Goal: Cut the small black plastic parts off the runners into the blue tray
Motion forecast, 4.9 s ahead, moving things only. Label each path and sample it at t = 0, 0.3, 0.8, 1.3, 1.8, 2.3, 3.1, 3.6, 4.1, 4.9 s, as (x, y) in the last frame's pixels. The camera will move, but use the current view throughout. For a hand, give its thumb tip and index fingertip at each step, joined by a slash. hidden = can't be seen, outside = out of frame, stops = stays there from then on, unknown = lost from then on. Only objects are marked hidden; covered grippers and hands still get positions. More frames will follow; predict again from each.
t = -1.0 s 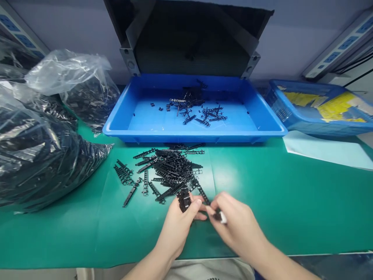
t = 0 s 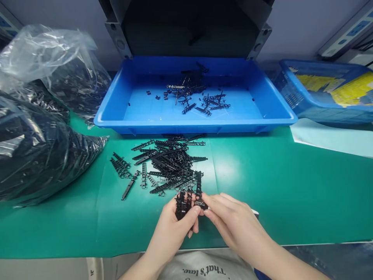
small white and black snips: (206, 207) (205, 207) (217, 194) (230, 207) (207, 200) (203, 203) (200, 202) (217, 176) (218, 191) (198, 198)
bunch of black plastic strips: (184, 205) (183, 204) (184, 204) (172, 201) (177, 200) (178, 201) (177, 202) (165, 200) (178, 202) (175, 204)
black plastic strip: (199, 187) (198, 187) (198, 189) (207, 197) (195, 192) (196, 194) (192, 193) hidden hidden hidden
black plastic strip: hidden hidden hidden hidden hidden hidden hidden (198, 176) (196, 186) (191, 192)
left hand: (196, 204)/(196, 207) (199, 203)/(196, 210) (198, 202)/(194, 210) (193, 199)/(186, 205) (195, 198)/(191, 196) (197, 200)/(195, 201) (193, 197)/(190, 205) (182, 195)/(180, 196) (198, 203)/(193, 196) (194, 200)/(191, 199)
right hand: (205, 210)/(195, 200) (205, 209)/(195, 199) (206, 194)/(198, 183) (206, 192)/(206, 201) (209, 203)/(195, 191) (207, 205)/(193, 194) (205, 203)/(194, 190) (208, 176)/(203, 172) (206, 191)/(196, 179) (200, 200)/(190, 190)

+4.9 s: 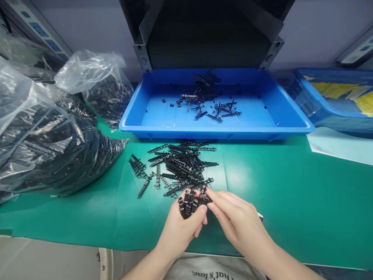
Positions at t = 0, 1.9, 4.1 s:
small white and black snips: (210, 201) hidden (226, 207)
bunch of black plastic strips: (188, 205) (179, 202) hidden
left hand: (207, 203)/(203, 201) (197, 199)/(196, 198) (111, 169)/(112, 163)

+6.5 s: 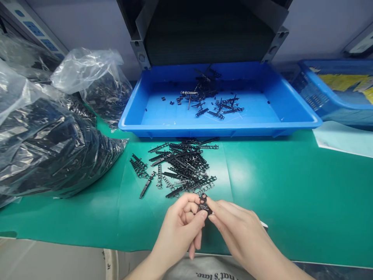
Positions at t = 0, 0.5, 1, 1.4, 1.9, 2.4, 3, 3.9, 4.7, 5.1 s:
small white and black snips: (210, 212) (224, 190) (238, 187) (231, 197) (215, 206) (213, 205) (216, 190) (213, 207) (207, 203) (212, 184)
bunch of black plastic strips: (203, 204) (195, 201) (176, 201) (192, 199) (194, 202) (194, 204) (177, 200) (191, 205) (189, 205) (180, 207)
black plastic strip: (205, 187) (205, 188) (206, 190) (208, 190) (207, 195) (206, 196) hidden hidden hidden hidden
left hand: (206, 208)/(202, 207) (200, 203)/(197, 209) (188, 192)/(193, 195) (209, 197)/(208, 195) (209, 201)/(207, 203) (208, 200)/(205, 212) (187, 193)/(185, 211) (206, 202)/(205, 211) (203, 199)/(200, 211) (194, 199)/(193, 205)
right hand: (212, 214)/(200, 201) (217, 191)/(211, 178) (238, 182)/(222, 181) (222, 198)/(212, 185) (219, 208)/(204, 194) (216, 209)/(202, 197) (213, 193)/(209, 188) (215, 209)/(203, 206) (212, 207)/(202, 194) (213, 184)/(203, 180)

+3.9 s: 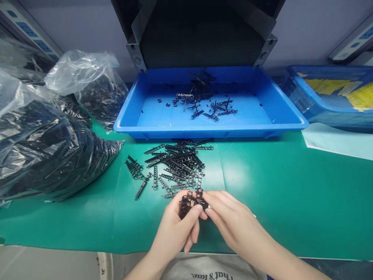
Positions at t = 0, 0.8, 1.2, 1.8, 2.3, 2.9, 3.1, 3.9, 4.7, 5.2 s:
small white and black snips: (207, 206) (201, 202) (207, 184) (218, 211) (210, 208) (206, 208) (204, 204) (238, 181) (211, 202) (209, 207)
bunch of black plastic strips: (186, 205) (183, 205) (175, 207) (188, 206) (187, 204) (185, 205) (183, 204) (177, 204) (187, 200) (187, 201)
black plastic strip: hidden hidden (197, 192) (203, 214) (201, 198) (199, 198) (197, 196) hidden hidden hidden
black plastic strip: hidden hidden hidden hidden hidden hidden hidden (210, 178) (202, 194) (201, 196)
left hand: (200, 201)/(199, 210) (197, 199)/(195, 210) (189, 198)/(187, 205) (209, 215)/(197, 211) (205, 205)/(201, 212) (201, 203)/(197, 212) (198, 200)/(195, 213) (191, 195)/(192, 194) (205, 199)/(206, 209) (203, 202)/(203, 213)
right hand: (209, 208)/(197, 206) (206, 206)/(196, 194) (208, 184)/(198, 180) (218, 205)/(206, 213) (212, 211)/(198, 199) (207, 210)/(197, 203) (207, 206)/(198, 193) (227, 181)/(226, 185) (216, 206)/(200, 190) (212, 208)/(198, 195)

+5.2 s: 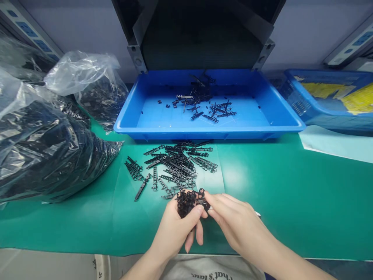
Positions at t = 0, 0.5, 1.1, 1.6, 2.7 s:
small white and black snips: (209, 208) (203, 199) (229, 175) (229, 194) (208, 206)
bunch of black plastic strips: (186, 202) (183, 202) (174, 201) (195, 206) (187, 202)
black plastic strip: hidden hidden (209, 169) (208, 201) (201, 195)
left hand: (203, 203)/(203, 214) (197, 197)/(196, 214) (187, 194)/(186, 195) (209, 209)/(207, 208) (203, 202)/(199, 209)
right hand: (212, 209)/(198, 196) (207, 200)/(197, 188) (222, 175)/(217, 172) (213, 191)/(207, 196) (211, 209)/(199, 194)

